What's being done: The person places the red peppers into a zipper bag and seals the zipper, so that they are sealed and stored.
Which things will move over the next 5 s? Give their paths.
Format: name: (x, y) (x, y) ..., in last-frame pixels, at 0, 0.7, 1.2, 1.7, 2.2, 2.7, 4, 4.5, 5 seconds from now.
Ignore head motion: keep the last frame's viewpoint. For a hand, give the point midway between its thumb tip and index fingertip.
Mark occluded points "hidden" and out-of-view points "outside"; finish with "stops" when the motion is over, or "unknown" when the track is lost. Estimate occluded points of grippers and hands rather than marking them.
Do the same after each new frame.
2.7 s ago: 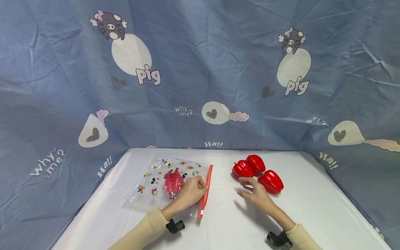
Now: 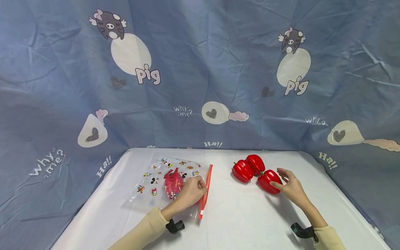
red bell pepper: (270, 182) (270, 182) (270, 182) (270, 181) (270, 180) (269, 179) (262, 180) (257, 180) (250, 181)
right hand: (270, 176) (270, 178) (271, 181) (272, 183) (272, 182) (271, 180) (263, 179) (258, 180) (252, 181)

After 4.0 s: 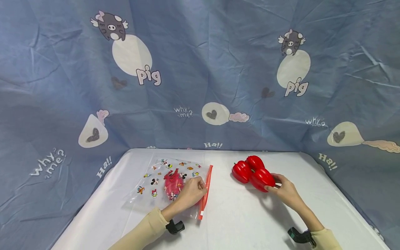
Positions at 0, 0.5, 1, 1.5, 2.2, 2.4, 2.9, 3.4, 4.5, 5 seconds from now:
red bell pepper: (262, 181) (257, 181) (250, 182) (245, 185) (232, 187) (226, 190) (218, 194) (217, 195) (211, 192) (208, 191)
right hand: (263, 180) (258, 181) (252, 182) (246, 184) (233, 188) (228, 190) (219, 194) (218, 194) (212, 191) (211, 192)

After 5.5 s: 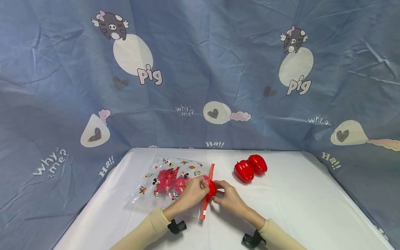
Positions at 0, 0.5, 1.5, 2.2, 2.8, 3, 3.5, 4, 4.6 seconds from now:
red bell pepper: (204, 187) (202, 185) (199, 183) stops
right hand: (208, 189) (205, 187) (202, 186) (202, 186) (204, 186) (208, 186) (216, 186) (220, 185) (231, 179)

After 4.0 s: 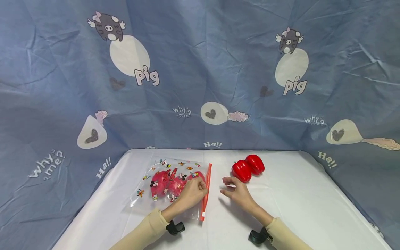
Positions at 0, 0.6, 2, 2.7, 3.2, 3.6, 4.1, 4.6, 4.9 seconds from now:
red bell pepper: (242, 171) (242, 171) (242, 171) (241, 171) (242, 171) (242, 171) (240, 172) (236, 172) (233, 173)
right hand: (218, 185) (228, 179) (241, 171) (241, 172) (242, 173) (242, 174) (241, 173) (237, 174) (235, 175)

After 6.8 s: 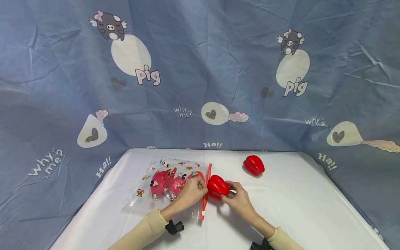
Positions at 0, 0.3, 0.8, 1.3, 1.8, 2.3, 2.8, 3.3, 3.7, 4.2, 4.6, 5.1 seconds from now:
red bell pepper: (195, 183) (195, 183) (192, 181) (189, 181) (187, 180) (184, 179) (180, 176) stops
red bell pepper: (218, 187) (216, 189) (213, 189) (210, 189) (208, 185) (205, 185) (200, 182) (198, 181) stops
red bell pepper: (160, 183) (160, 183) (158, 183) (155, 184) (154, 184) stops
red bell pepper: (177, 187) (177, 187) (176, 188) (172, 189) (171, 190) stops
right hand: (220, 189) (218, 191) (214, 190) (211, 190) (210, 186) (208, 186) (203, 185) (203, 184) (202, 183) (205, 184) (209, 184) (218, 183)

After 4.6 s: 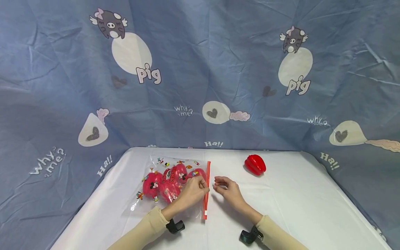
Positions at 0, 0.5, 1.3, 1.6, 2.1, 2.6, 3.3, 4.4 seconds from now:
right hand: (210, 183) (219, 182) (239, 175) (245, 171) (255, 164) (258, 162) (259, 165) (257, 167)

